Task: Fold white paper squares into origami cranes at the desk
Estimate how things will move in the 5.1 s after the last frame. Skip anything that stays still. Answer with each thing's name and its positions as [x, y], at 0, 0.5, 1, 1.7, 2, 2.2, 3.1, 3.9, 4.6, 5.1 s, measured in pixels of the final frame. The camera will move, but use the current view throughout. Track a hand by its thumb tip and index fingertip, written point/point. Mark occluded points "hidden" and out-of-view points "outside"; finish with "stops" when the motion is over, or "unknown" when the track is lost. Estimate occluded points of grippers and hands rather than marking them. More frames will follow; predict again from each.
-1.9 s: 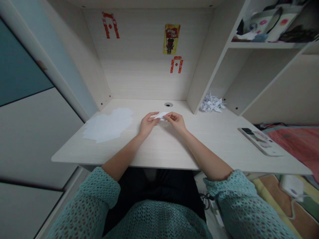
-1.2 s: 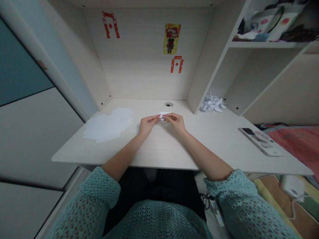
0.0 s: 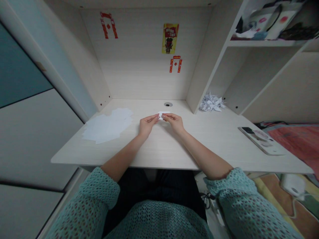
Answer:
left hand: [159, 118]/[159, 115] [160, 118]/[159, 115] [159, 119]/[156, 115] [159, 118]/[157, 114] [158, 117]/[157, 112] [162, 120]/[161, 120] [163, 122]/[161, 124] [156, 117]/[146, 108] [160, 120]/[159, 115] [160, 120]/[159, 114]
right hand: [163, 117]/[163, 115] [163, 117]/[163, 115] [163, 117]/[164, 115] [165, 116]/[168, 116] [167, 115]/[170, 115] [164, 117]/[167, 115] [163, 118]/[167, 116] [160, 122]/[159, 118] [161, 119]/[160, 116] [162, 119]/[160, 116]

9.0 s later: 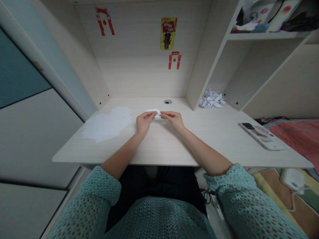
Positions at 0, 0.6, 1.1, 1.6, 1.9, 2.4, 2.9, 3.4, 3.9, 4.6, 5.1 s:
left hand: [156, 114]/[156, 112] [156, 113]/[156, 112] [157, 115]/[153, 112] [157, 115]/[157, 112] [157, 115]/[157, 112] [157, 115]/[156, 113] [158, 115]/[151, 116] [158, 115]/[151, 117] [156, 114]/[147, 118] [156, 115]/[149, 118] [159, 117]/[154, 108]

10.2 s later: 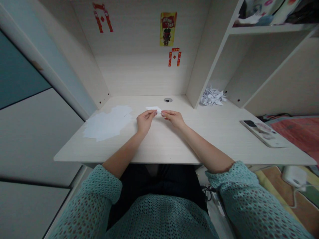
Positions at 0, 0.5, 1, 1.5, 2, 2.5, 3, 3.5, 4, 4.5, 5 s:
folded white origami paper: [157, 110] [156, 109] [156, 109] [157, 110] [156, 110] [156, 110] [158, 111] [156, 111] [156, 111] [159, 116] [161, 115]
left hand: [156, 112]/[157, 111] [156, 112]/[156, 110] [155, 112]/[156, 110] [157, 113]/[158, 111] [156, 112]/[156, 111] [158, 113]/[153, 110] [159, 114]/[149, 115] [155, 112]/[148, 117] [154, 111]/[147, 117] [156, 115]/[152, 118] [160, 117]/[159, 114]

